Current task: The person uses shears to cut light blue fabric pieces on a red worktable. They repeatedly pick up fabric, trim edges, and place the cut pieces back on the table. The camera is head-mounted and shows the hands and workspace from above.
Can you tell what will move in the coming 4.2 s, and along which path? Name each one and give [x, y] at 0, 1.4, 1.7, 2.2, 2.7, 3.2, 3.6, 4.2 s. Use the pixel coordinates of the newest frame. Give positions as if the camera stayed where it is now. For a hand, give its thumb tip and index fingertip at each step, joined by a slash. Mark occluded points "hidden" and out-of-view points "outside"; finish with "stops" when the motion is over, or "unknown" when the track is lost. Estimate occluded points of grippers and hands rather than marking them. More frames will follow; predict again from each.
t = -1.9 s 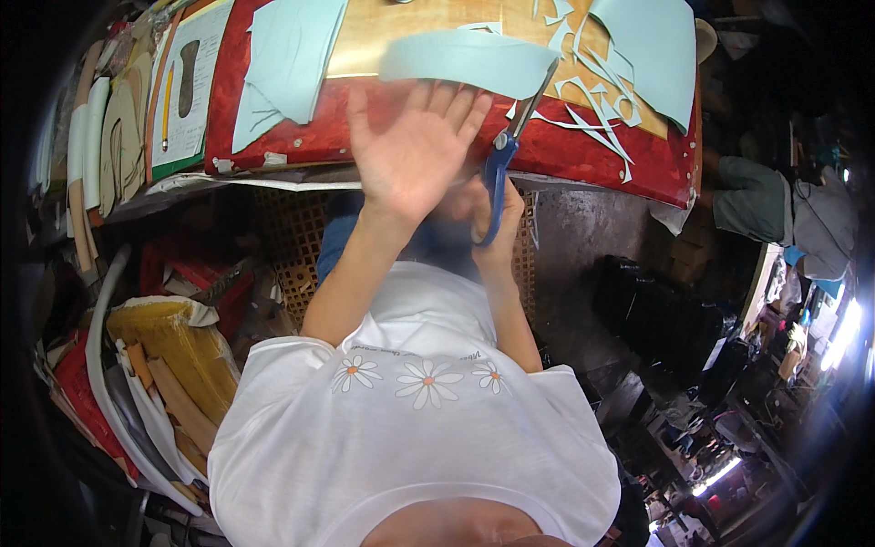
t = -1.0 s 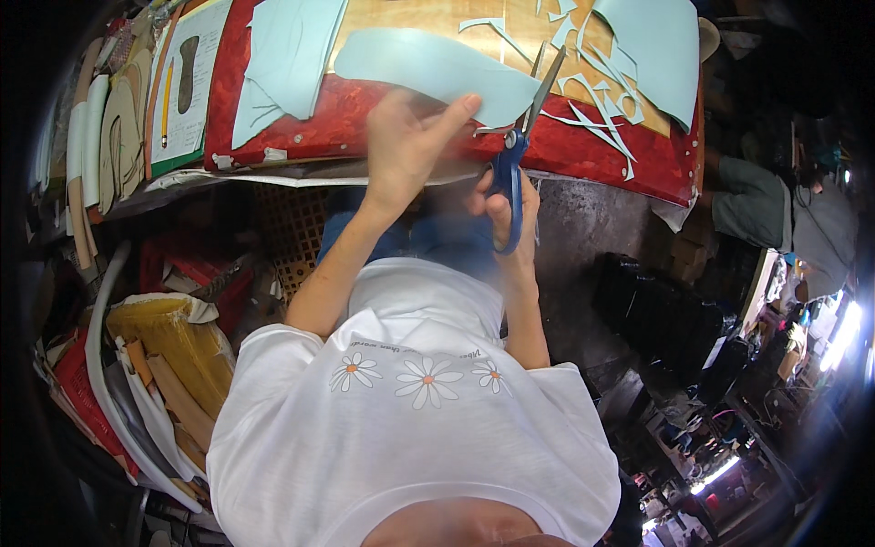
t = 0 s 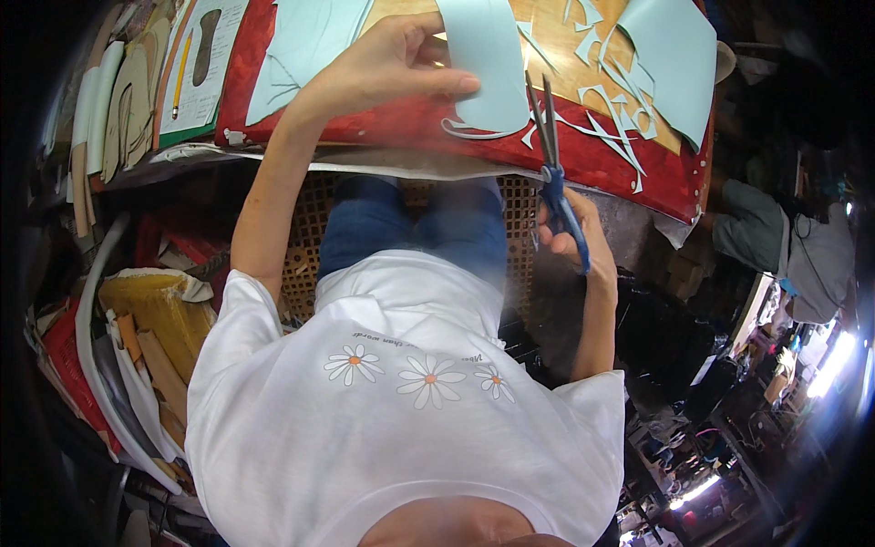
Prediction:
blue-handled shears: [551, 172] [524, 171] [521, 178] [517, 186] [521, 196] [521, 205] [526, 142] [529, 139]
light blue fabric insole piece: [484, 48] [495, 61] [505, 75] [507, 81] [508, 90] [507, 99] [504, 117] [495, 115]
left hand: [476, 88]/[488, 42] [483, 65]/outside [495, 91]/[508, 21] [500, 104]/[504, 34] [501, 91]/[512, 39] [504, 107]/[516, 53] [507, 109]/[516, 64] [495, 127]/[516, 88]
right hand: [549, 251]/[537, 207] [510, 242]/[517, 218] [506, 241]/[502, 206] [492, 225]/[489, 206] [482, 210]/[490, 184] [478, 197]/[486, 179] [483, 198]/[493, 172] [504, 213]/[505, 180]

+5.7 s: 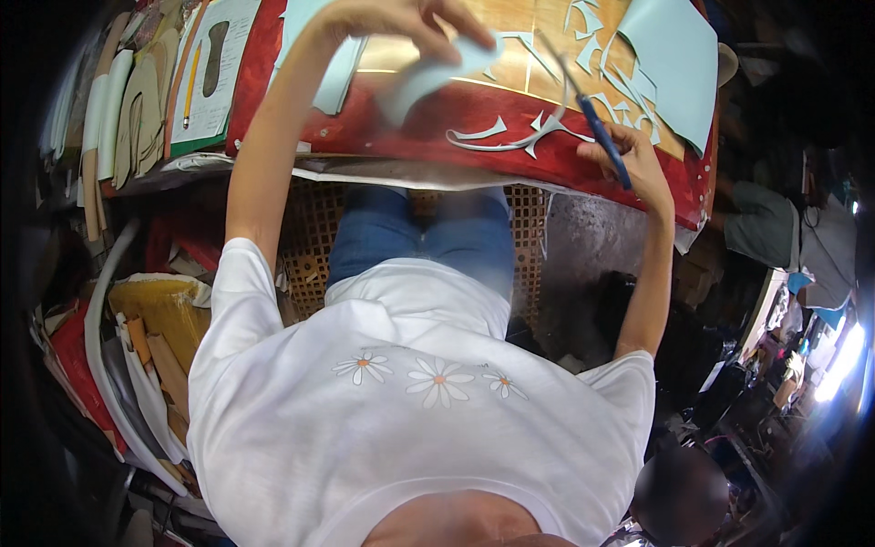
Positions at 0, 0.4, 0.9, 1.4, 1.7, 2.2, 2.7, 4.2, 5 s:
blue-handled shears: [585, 104] [510, 156] [544, 150] [552, 144] [468, 179] [440, 200] [439, 210] [484, 181] [501, 166]
light blue fabric insole piece: [435, 74] outside stops
light blue fabric piece with traced outline: [332, 68] [332, 68] [311, 41] [329, 59] [353, 51] [368, 72] [367, 74] [450, 92] [461, 108]
left hand: [458, 58]/[489, 37] outside [336, 55]/[291, 37] [318, 25]/[303, 12] [341, 56]/[310, 22] [370, 74]/[348, 27] [387, 82]/[341, 45] [453, 88]/[425, 31] [469, 124]/[466, 50]
right hand: [581, 148]/[598, 154] [537, 191]/[520, 223] [561, 171]/[533, 197] [604, 195]/[528, 203] [490, 233]/[449, 235] [436, 258]/[431, 248] [423, 275]/[432, 252] [454, 239]/[469, 224] [469, 230]/[479, 204]

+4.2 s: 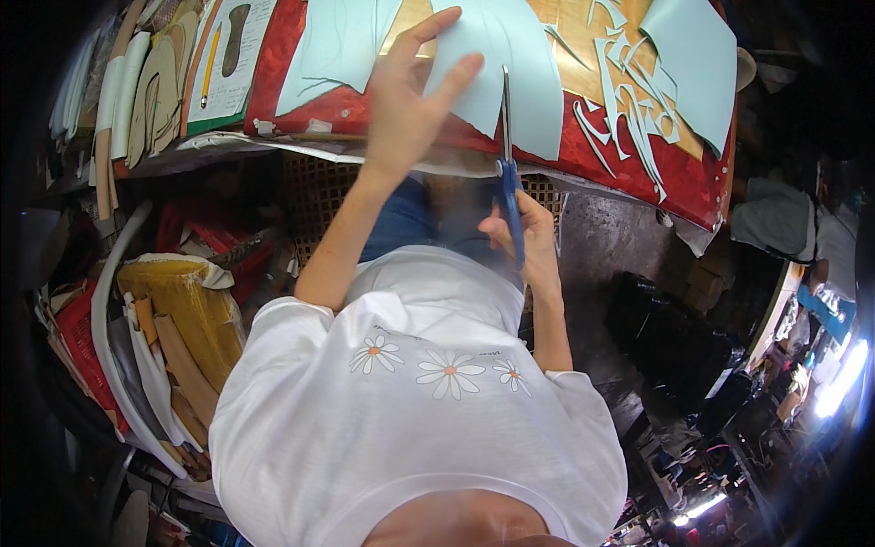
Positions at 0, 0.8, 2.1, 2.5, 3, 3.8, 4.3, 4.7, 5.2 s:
blue-handled shears: [506, 168] [524, 153] [566, 89] [579, 68] [625, 57] [557, 104] [557, 112] [566, 137] [575, 162]
light blue fabric piece with traced outline: [485, 66] [494, 85] [536, 70] [545, 66] [586, 60] [522, 93] [520, 97] [498, 104] [474, 106]
light blue fabric strip: [539, 89] [554, 93] [599, 44] [607, 36] [594, 47] [571, 65] stops
left hand: [480, 72]/[453, 16] [495, 109]/[494, 35] [531, 44]/[534, 5] [543, 46]/[546, 7] [597, 36]/[602, 6] [529, 94]/[536, 52] [527, 104]/[537, 64] [504, 108]/[529, 75] [472, 112]/[511, 93]
right hand: [474, 225]/[489, 211] [490, 216]/[500, 191] [522, 136]/[526, 116] [542, 116]/[534, 95] [591, 81]/[582, 76] [544, 168]/[515, 130] [537, 178]/[521, 150] [562, 212]/[553, 182] [571, 235]/[585, 215]

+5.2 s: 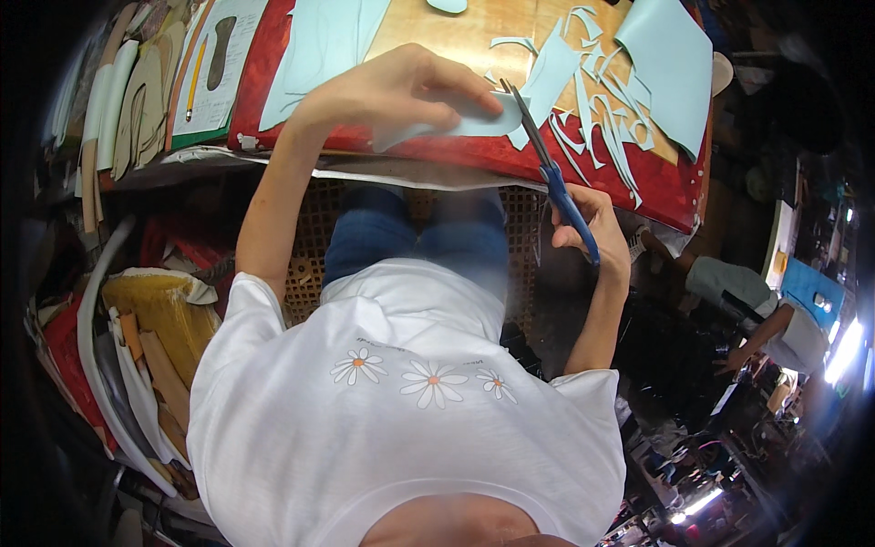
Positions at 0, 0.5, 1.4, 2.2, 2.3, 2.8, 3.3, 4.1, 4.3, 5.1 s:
blue-handled shears: [550, 172] [522, 153] [522, 164] [499, 159] [500, 159] [503, 160] [516, 189] [519, 203] [524, 196] [522, 126]
light blue fabric piece with traced outline: [451, 120] [448, 82] [463, 74] [475, 74] [475, 77] [479, 79] [493, 98] [507, 101] [511, 106] [493, 110]
left hand: [449, 126]/[487, 107] [473, 121]/[476, 115] [492, 111]/[460, 39] [484, 105]/[483, 39] [484, 110]/[482, 40] [489, 107]/[484, 46] [482, 106]/[487, 50] [500, 123]/[500, 67] [506, 140]/[505, 84] [496, 123]/[495, 89]
right hand: [547, 243]/[562, 223] [516, 207]/[499, 203] [511, 227]/[507, 212] [490, 225]/[483, 203] [490, 227]/[483, 202] [471, 212]/[490, 212] [489, 209]/[483, 187] [487, 201]/[476, 183] [501, 194]/[485, 169] [516, 185]/[483, 143]

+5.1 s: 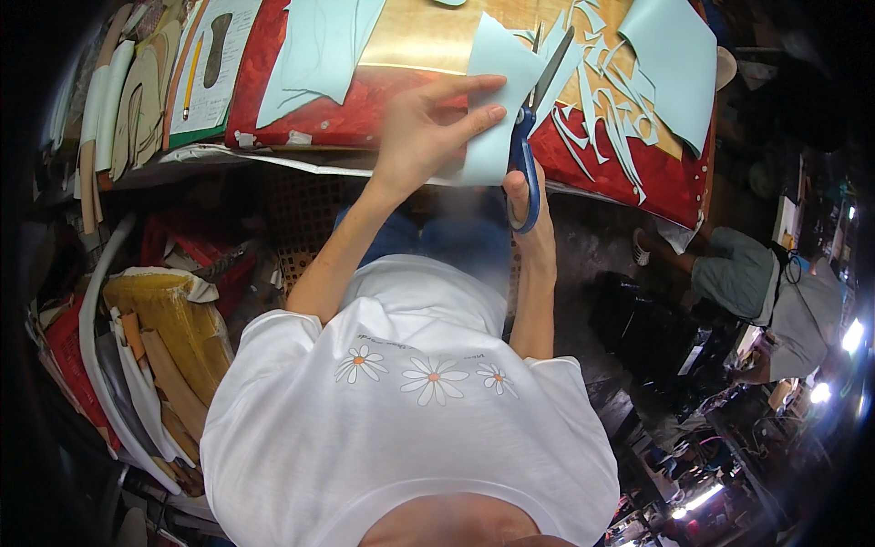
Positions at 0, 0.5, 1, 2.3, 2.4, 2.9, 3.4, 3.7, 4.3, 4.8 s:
blue-handled shears: [525, 120] [528, 122] [537, 158] [505, 149] [508, 146] [517, 159] [530, 173] [514, 172] [505, 165] [510, 180]
light blue fabric piece with traced outline: [495, 104] [493, 108] [462, 97] [471, 78] [469, 79] [466, 75] [468, 71] [462, 64] [479, 80] [484, 93]
left hand: [498, 118]/[497, 83] [495, 128]/[495, 91] [447, 112]/[470, 92] [493, 119]/[449, 58] [493, 121]/[448, 61] [482, 117]/[449, 43] [457, 122]/[470, 49] [467, 93]/[459, 23] [480, 111]/[475, 40] [486, 102]/[483, 41]
right hand: [519, 181]/[485, 138] [521, 185]/[495, 157] [529, 229]/[538, 205] [474, 207]/[480, 192] [482, 207]/[481, 189] [494, 221]/[502, 208] [516, 236]/[536, 222] [500, 234]/[509, 219] [477, 216]/[492, 212] [483, 195]/[476, 170]

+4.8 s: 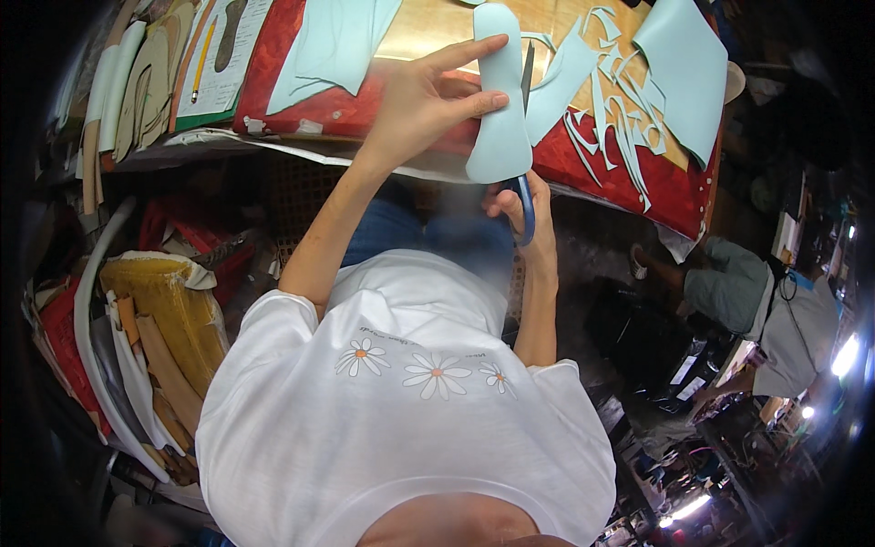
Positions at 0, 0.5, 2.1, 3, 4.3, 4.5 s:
blue-handled shears: [521, 181] [518, 135] [540, 153] [529, 152] [537, 182] [535, 176]
light blue fabric piece with traced outline: [500, 93] [485, 69] hidden hidden hidden hidden
light blue fabric strip: [561, 82] [561, 82] [510, 45] [492, 55] [502, 69] [507, 77]
left hand: [502, 102]/[503, 42] [485, 56]/[483, 11] [513, 41]/outside [521, 95]/[476, 35] [497, 114]/[498, 33] [497, 119]/[500, 46]
right hand: [494, 194]/[486, 169] [494, 171]/[492, 184] [557, 185]/[509, 200] [502, 199]/[489, 185] [511, 240]/[527, 231] [513, 242]/[516, 219]

